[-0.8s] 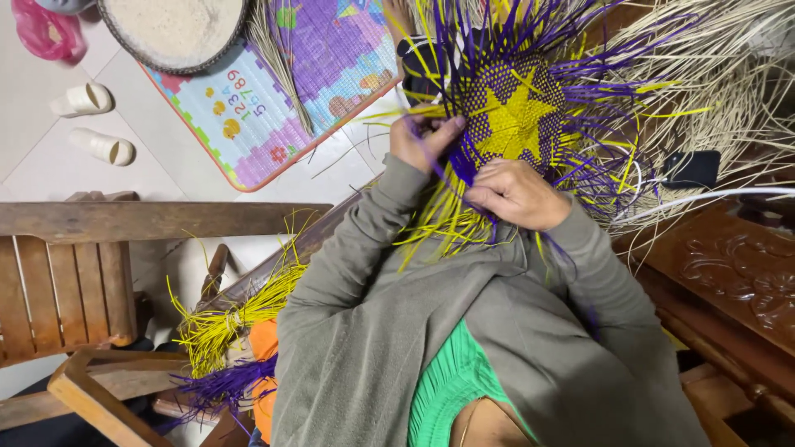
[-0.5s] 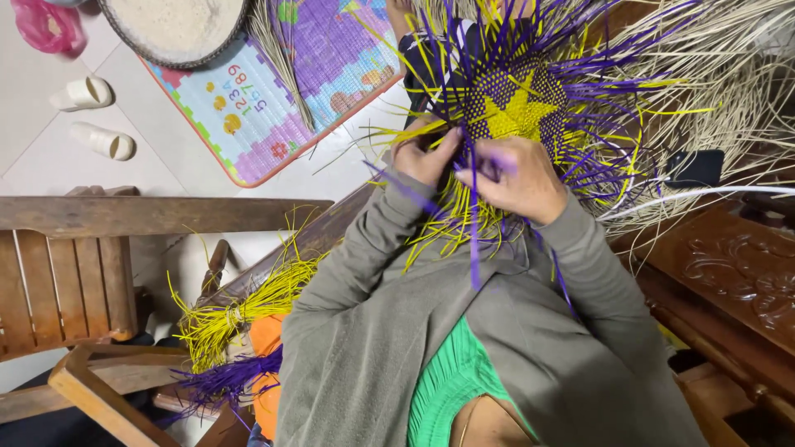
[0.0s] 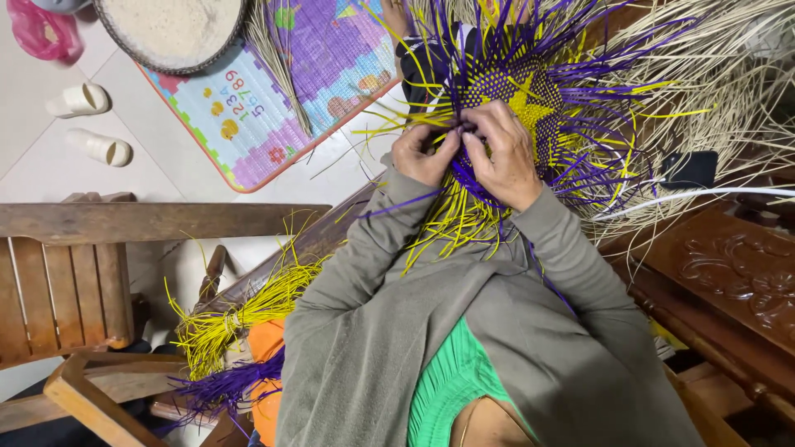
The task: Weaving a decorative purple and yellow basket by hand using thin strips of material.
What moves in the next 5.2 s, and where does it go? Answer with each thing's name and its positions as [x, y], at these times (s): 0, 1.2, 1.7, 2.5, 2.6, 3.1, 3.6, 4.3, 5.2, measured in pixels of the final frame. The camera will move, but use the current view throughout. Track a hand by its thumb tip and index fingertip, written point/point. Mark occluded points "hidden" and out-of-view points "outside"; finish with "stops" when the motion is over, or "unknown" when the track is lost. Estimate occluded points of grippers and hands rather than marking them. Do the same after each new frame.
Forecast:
purple and yellow woven basket: [514, 114] [509, 123] [507, 111] [502, 108] [502, 107] [498, 106] [500, 107] stops
left hand: [455, 135]/[451, 125] [442, 130]/[435, 128] [432, 118]/[434, 124] [438, 120]/[437, 126] [438, 119]/[439, 123] [437, 120]/[431, 116] [438, 114]/[434, 106] [447, 117]/[442, 119] [450, 121]/[441, 124]
right hand: [467, 137]/[465, 117] [424, 213]/[410, 200] [466, 139]/[466, 111] [461, 137]/[462, 110] [456, 134]/[456, 113] [442, 116]/[450, 102] [448, 111]/[451, 103] [453, 102]/[458, 96] [458, 105]/[459, 97]

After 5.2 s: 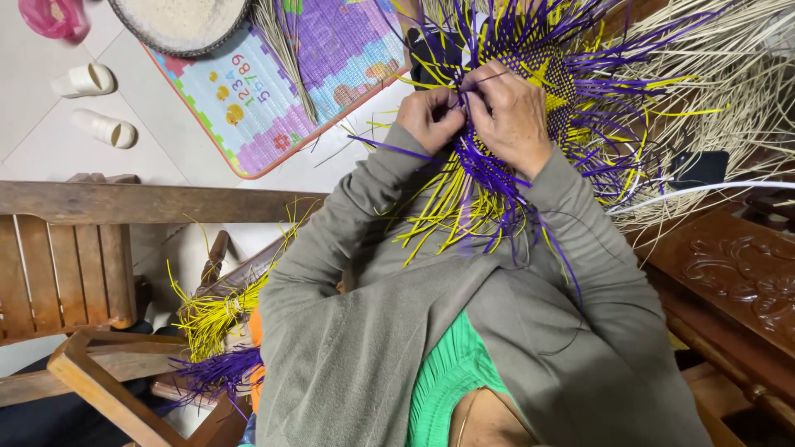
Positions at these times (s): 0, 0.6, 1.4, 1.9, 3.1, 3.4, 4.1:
purple and yellow woven basket: [517, 101] [518, 102] [520, 102] [518, 104] [515, 101] [507, 107] [524, 115]
left hand: [460, 112]/[451, 115] [458, 111]/[457, 100] [465, 109]/[458, 109] [462, 108]/[463, 94] [452, 107]/[452, 106] [447, 132]/[436, 130] [465, 123]/[452, 117]
right hand: [469, 94]/[471, 87] [467, 106]/[473, 94] [470, 91]/[470, 86] [474, 103]/[473, 87] [452, 161]/[446, 136] [466, 203]/[491, 190] [676, 243]/[581, 283]

